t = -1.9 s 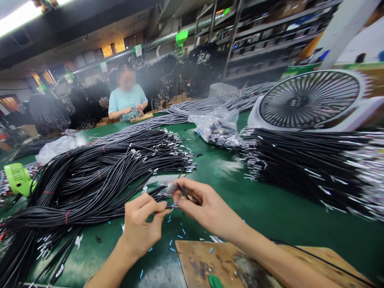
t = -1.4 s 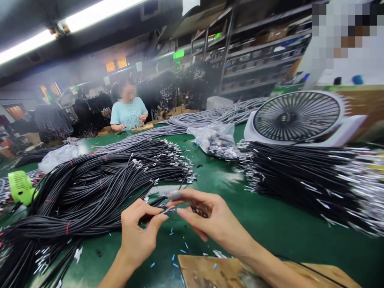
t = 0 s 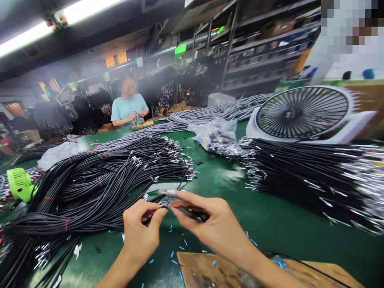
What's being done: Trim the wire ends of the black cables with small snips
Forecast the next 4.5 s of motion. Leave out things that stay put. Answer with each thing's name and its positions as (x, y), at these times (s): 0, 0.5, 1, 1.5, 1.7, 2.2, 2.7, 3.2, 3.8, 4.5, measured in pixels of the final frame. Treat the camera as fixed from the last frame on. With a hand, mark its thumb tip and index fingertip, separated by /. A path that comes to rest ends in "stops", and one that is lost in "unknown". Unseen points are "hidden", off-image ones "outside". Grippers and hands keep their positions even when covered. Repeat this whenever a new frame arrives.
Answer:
small black snips: (195, 214) (202, 216) (198, 208) (195, 213) (197, 220) (188, 218) (189, 220) (190, 221) (192, 217) (195, 208)
black cable: (161, 208) (161, 211) (161, 212) (162, 211) (160, 211) (154, 214) (155, 215) (155, 216) (157, 210) (162, 212)
left hand: (160, 207)/(164, 213) (167, 213)/(168, 215) (154, 208)/(163, 216) (153, 209)/(164, 219) (153, 210)/(163, 218) (149, 213)/(157, 219) (147, 214)/(156, 221) (148, 215)/(159, 221) (154, 214)/(161, 211) (163, 212)/(167, 218)
right hand: (176, 210)/(161, 198) (178, 211)/(168, 200) (167, 202)/(163, 206) (170, 207)/(166, 209) (172, 214)/(163, 203) (168, 212)/(153, 210) (171, 211)/(153, 213) (170, 211)/(154, 216) (169, 207)/(156, 210) (167, 208)/(172, 214)

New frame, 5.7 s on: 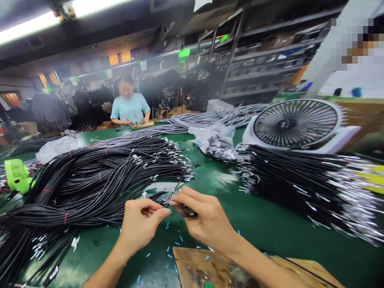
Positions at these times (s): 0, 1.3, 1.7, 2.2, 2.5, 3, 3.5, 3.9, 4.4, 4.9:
small black snips: (188, 210) (200, 208) (197, 211) (200, 217) (202, 211) (199, 212) stops
left hand: (167, 209)/(168, 218) (168, 210)/(163, 216) (168, 207)/(167, 220) (162, 203)/(161, 215) (163, 205)/(161, 215) stops
right hand: (172, 205)/(179, 215) (177, 198)/(176, 211) (181, 201)/(174, 205) (178, 205)/(174, 210) (178, 198)/(175, 208) (176, 203)/(174, 213) (179, 205)/(173, 212) stops

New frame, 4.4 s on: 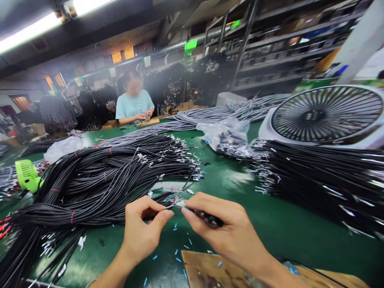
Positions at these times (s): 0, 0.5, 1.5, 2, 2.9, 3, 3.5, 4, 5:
small black snips: (209, 219) (208, 219) (210, 190) (203, 194) (199, 206) (198, 209) (206, 212) (203, 217) (202, 209)
black cable: (169, 208) (170, 208) (165, 199) hidden hidden hidden hidden hidden hidden
black cable: hidden hidden hidden (149, 194) (166, 199) (168, 204) (167, 205) (164, 206) (170, 210)
left hand: (170, 210)/(168, 218) (170, 210)/(168, 219) (158, 190)/(163, 203) (145, 193)/(147, 195) (162, 202)/(170, 184) (165, 205)/(176, 190) (170, 212)/(175, 217) (166, 207)/(163, 212) (165, 208)/(170, 219)
right hand: (186, 208)/(182, 217) (187, 208)/(180, 216) (185, 189)/(181, 185) (186, 187)/(177, 186) (178, 198)/(174, 204) (179, 201)/(173, 206) (183, 200)/(179, 207) (178, 206)/(165, 207) (178, 201)/(186, 217)

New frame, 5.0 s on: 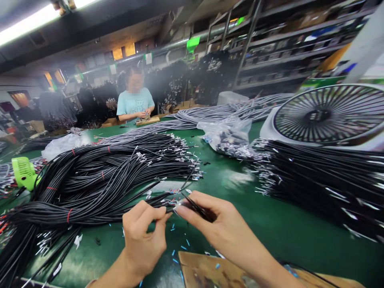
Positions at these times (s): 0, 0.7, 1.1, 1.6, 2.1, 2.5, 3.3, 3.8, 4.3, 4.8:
small black snips: (201, 210) (194, 237) (195, 199) (198, 218) (203, 205) (200, 246) (201, 219) (201, 218) (200, 218) (198, 210)
black cable: (167, 210) (168, 218) (164, 203) (167, 210) (167, 210) (165, 207) (160, 206) (161, 206) (160, 205) (167, 210)
left hand: (162, 208)/(168, 220) (173, 220)/(168, 241) (164, 203)/(169, 219) (169, 211)/(170, 225) (168, 209)/(169, 215) (164, 206)/(168, 215) (159, 206)/(160, 217) (157, 205)/(162, 213) (160, 204)/(163, 222) (166, 211)/(170, 228)
right hand: (176, 202)/(184, 219) (198, 218)/(176, 222) (186, 195)/(176, 197) (183, 205)/(175, 213) (176, 199)/(185, 217) (181, 216)/(172, 223) (173, 206)/(159, 207) (174, 207)/(162, 208) (175, 207)/(163, 208) (175, 201)/(187, 220)

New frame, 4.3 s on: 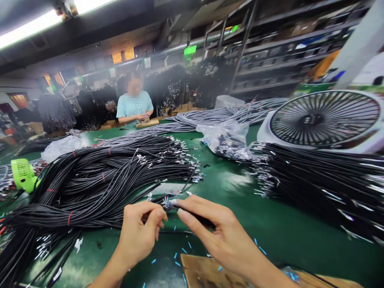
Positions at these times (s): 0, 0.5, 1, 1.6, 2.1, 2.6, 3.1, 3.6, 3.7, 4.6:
small black snips: (203, 220) (201, 212) (200, 211) (230, 195) (202, 217) (205, 219) (206, 218) (202, 218) (202, 219) (204, 222)
black cable: (162, 207) (169, 212) (171, 224) (165, 206) (168, 210) (170, 212) (170, 213) (162, 211) stops
left hand: (162, 206)/(166, 224) (169, 213)/(173, 230) (174, 219)/(171, 228) (163, 203)/(166, 218) (170, 210)/(172, 216) (170, 210)/(173, 215) (170, 212)/(174, 223) (163, 213)/(169, 210) (163, 213)/(169, 211) (164, 212)/(168, 214)
right hand: (178, 209)/(166, 210) (177, 202)/(189, 222) (183, 222)/(191, 232) (201, 179)/(220, 203) (185, 207)/(183, 217) (187, 210)/(187, 225) (180, 207)/(182, 220) (180, 206)/(166, 205) (179, 209)/(166, 214) (178, 209)/(166, 212)

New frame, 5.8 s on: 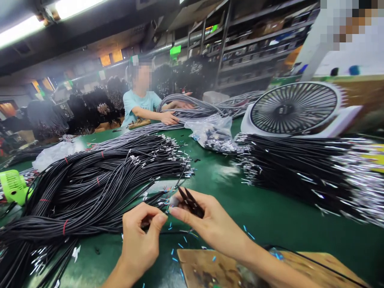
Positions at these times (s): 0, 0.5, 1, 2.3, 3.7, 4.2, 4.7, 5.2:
small black snips: (191, 203) (189, 209) (191, 205) (188, 203) hidden hidden (176, 210) (192, 200)
black cable: (163, 211) (162, 210) (160, 206) (156, 207) hidden hidden (159, 206) (158, 203)
left hand: (165, 212)/(168, 224) (161, 212)/(166, 226) (160, 208)/(166, 223) (157, 200)/(154, 222) unknown
right hand: (166, 204)/(176, 214) (163, 207)/(175, 216) (162, 203)/(177, 213) (168, 194)/(172, 208) unknown

